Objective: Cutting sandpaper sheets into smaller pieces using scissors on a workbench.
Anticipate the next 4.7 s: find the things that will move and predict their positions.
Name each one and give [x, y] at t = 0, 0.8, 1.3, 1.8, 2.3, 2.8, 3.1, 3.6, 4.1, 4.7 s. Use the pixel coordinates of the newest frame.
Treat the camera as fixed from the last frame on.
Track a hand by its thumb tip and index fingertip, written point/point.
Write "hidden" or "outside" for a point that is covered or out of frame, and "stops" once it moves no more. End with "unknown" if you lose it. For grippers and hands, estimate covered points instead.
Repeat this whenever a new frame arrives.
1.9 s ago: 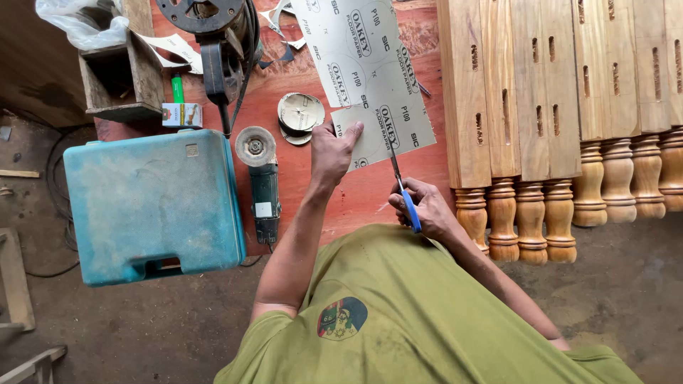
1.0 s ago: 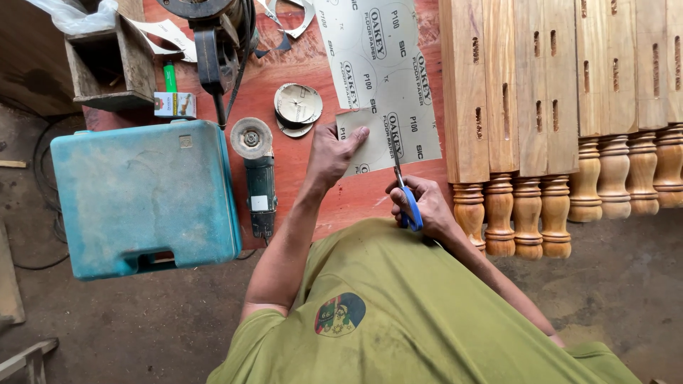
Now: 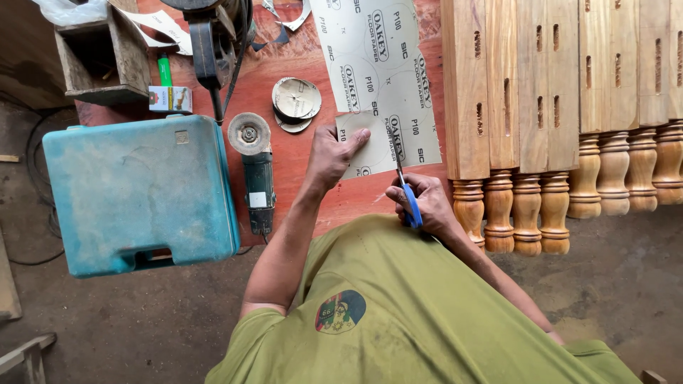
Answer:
blue-handled scissors: [403, 185] [405, 180] [407, 177] [410, 174] [406, 175] [416, 176] [408, 181] stops
large sandpaper sheet: [381, 78] [389, 64] [392, 67] [389, 69] [383, 72] [388, 75] [382, 71] [393, 67] [389, 70] [386, 74]
left hand: [369, 130]/[366, 135] [357, 120]/[357, 125] [357, 121]/[356, 137] [353, 122]/[354, 136] [350, 126]/[351, 138] [359, 132]/[359, 141] [363, 132]/[365, 144] [365, 132]/[368, 146] [369, 130]/[368, 143] [367, 127]/[368, 138]
right hand: [387, 189]/[390, 194] [405, 188]/[393, 195] [410, 178]/[399, 195] [420, 171]/[402, 192] [409, 176]/[392, 190] [420, 175]/[413, 198] [401, 195]/[419, 180] [405, 197]/[409, 189] stops

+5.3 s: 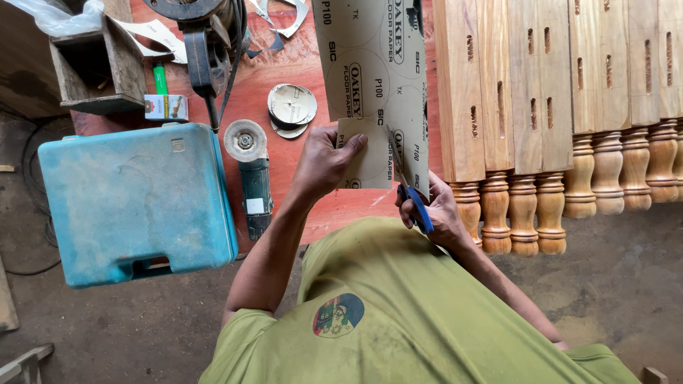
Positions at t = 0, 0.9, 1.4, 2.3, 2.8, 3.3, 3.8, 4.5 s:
blue-handled scissors: [407, 186] [411, 188] [414, 188] [408, 176] [408, 155] [418, 165] [414, 194] [412, 196]
large sandpaper sheet: [377, 83] [369, 86] [362, 89] [339, 97] stops
small sandpaper piece: hidden hidden hidden [351, 172] [381, 180] [375, 158] [374, 164] [374, 169]
left hand: [365, 137]/[367, 145] [368, 144]/[372, 148] [371, 152]/[376, 154] [347, 154]/[345, 169] [355, 142]/[365, 173] [381, 150]/[376, 160] [394, 153]/[383, 161] [391, 158]/[380, 163]
right hand: [397, 205]/[404, 188] [401, 204]/[422, 194] [403, 205]/[426, 189] [412, 183]/[412, 168] [389, 157]/[386, 150] [400, 178]/[403, 159] [404, 218]/[401, 196] [399, 218]/[397, 202]

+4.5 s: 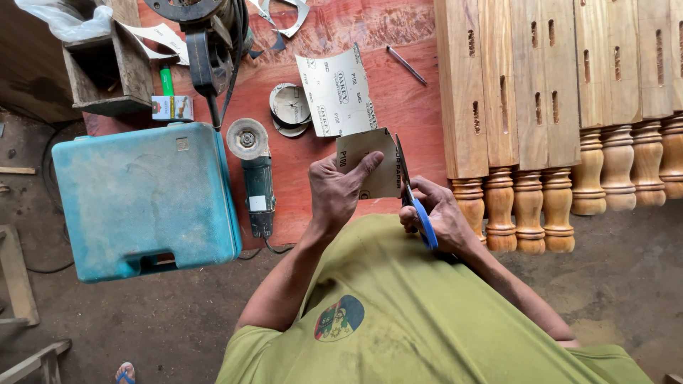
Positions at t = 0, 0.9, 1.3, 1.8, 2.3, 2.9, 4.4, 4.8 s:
small sandpaper piece: [369, 164] [367, 167] [367, 171] [366, 174] [367, 175] [365, 175] [360, 181] [361, 183]
left hand: [386, 153]/[376, 159] [382, 155]/[374, 160] [383, 158]/[375, 163] [381, 163]/[373, 167] [384, 167]/[373, 173] [380, 165]/[370, 172] [376, 178]/[366, 179] [380, 183]/[370, 180]
right hand: [396, 214]/[395, 198] [396, 214]/[395, 201] [395, 215]/[395, 203] [395, 216]/[395, 204] [397, 219]/[395, 204] [396, 217]/[395, 204] [391, 226]/[391, 210] [393, 224]/[395, 212]

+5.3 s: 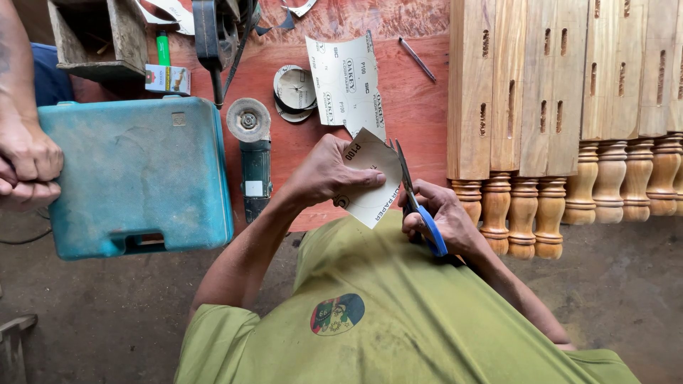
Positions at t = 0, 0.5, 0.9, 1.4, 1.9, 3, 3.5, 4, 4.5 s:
blue-handled scissors: [412, 197] [414, 197] [412, 195] [404, 169] [405, 174] [405, 181] [406, 183] stops
small sandpaper piece: [370, 177] [368, 177] [366, 174] [361, 140] [359, 145] [358, 150] [359, 155] stops
left hand: [387, 182]/[377, 176] [387, 181]/[377, 175] [384, 181]/[373, 176] [367, 128]/[341, 145] [375, 130]/[364, 129] [379, 136]/[368, 141] [382, 142]/[370, 146] [386, 150]/[374, 150] [386, 150]/[368, 153]
right hand: [401, 223]/[401, 209] [408, 227]/[401, 206] [397, 216]/[400, 208] [390, 182]/[389, 180] [391, 188]/[389, 182] [391, 196]/[390, 191] [397, 203]/[393, 189] stops

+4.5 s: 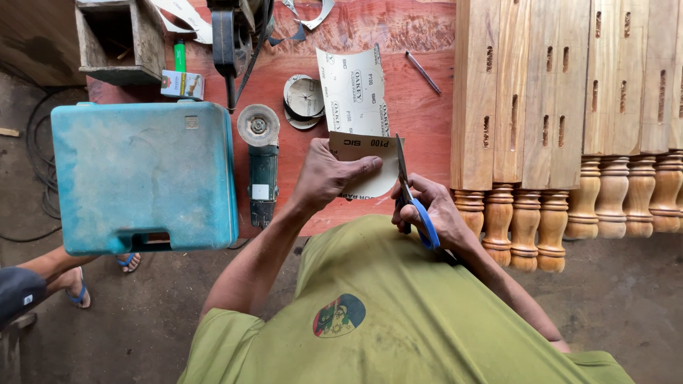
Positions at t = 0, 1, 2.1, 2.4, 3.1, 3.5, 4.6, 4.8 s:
small sandpaper piece: [366, 164] [370, 167] [368, 169] [367, 170] [364, 169] [370, 140] [356, 143] [360, 148]
left hand: [392, 157]/[375, 159] [390, 169]/[378, 163] [383, 179]/[374, 167] [386, 184]/[376, 170] [383, 181]/[376, 167] [334, 120]/[325, 115] [381, 146]/[380, 159] [385, 152]/[383, 165]
right hand: [402, 212]/[395, 198] [396, 217]/[396, 206] [391, 219]/[395, 210] [399, 225]/[396, 210] [392, 220]/[396, 212] [391, 194]/[392, 190] [385, 201]/[385, 194] [389, 203]/[390, 192]

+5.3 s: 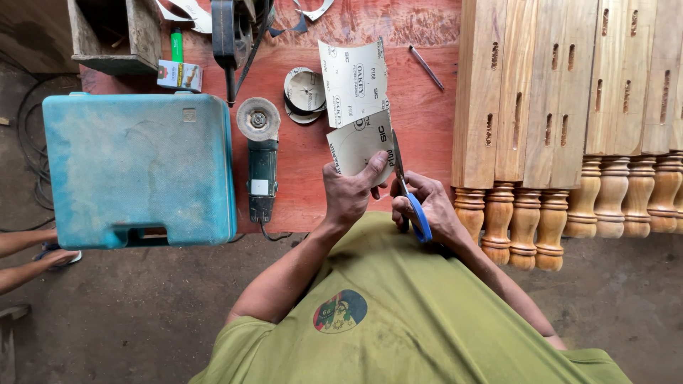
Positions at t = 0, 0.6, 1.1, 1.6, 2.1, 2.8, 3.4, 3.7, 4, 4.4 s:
small sandpaper piece: [361, 147] [359, 148] [364, 153] [363, 153] [365, 156] [366, 158] stops
left hand: [387, 152]/[384, 166] [385, 154]/[380, 165] [388, 158]/[381, 173] [386, 160]/[377, 173] [386, 165]/[376, 175] [382, 172]/[372, 179] [382, 177]/[371, 182] [382, 180]/[371, 186] stops
right hand: [389, 201]/[388, 196] [388, 202]/[389, 196] [393, 203]/[390, 197] [389, 204]/[389, 199] [389, 204]/[389, 199] [395, 210]/[394, 200] stops

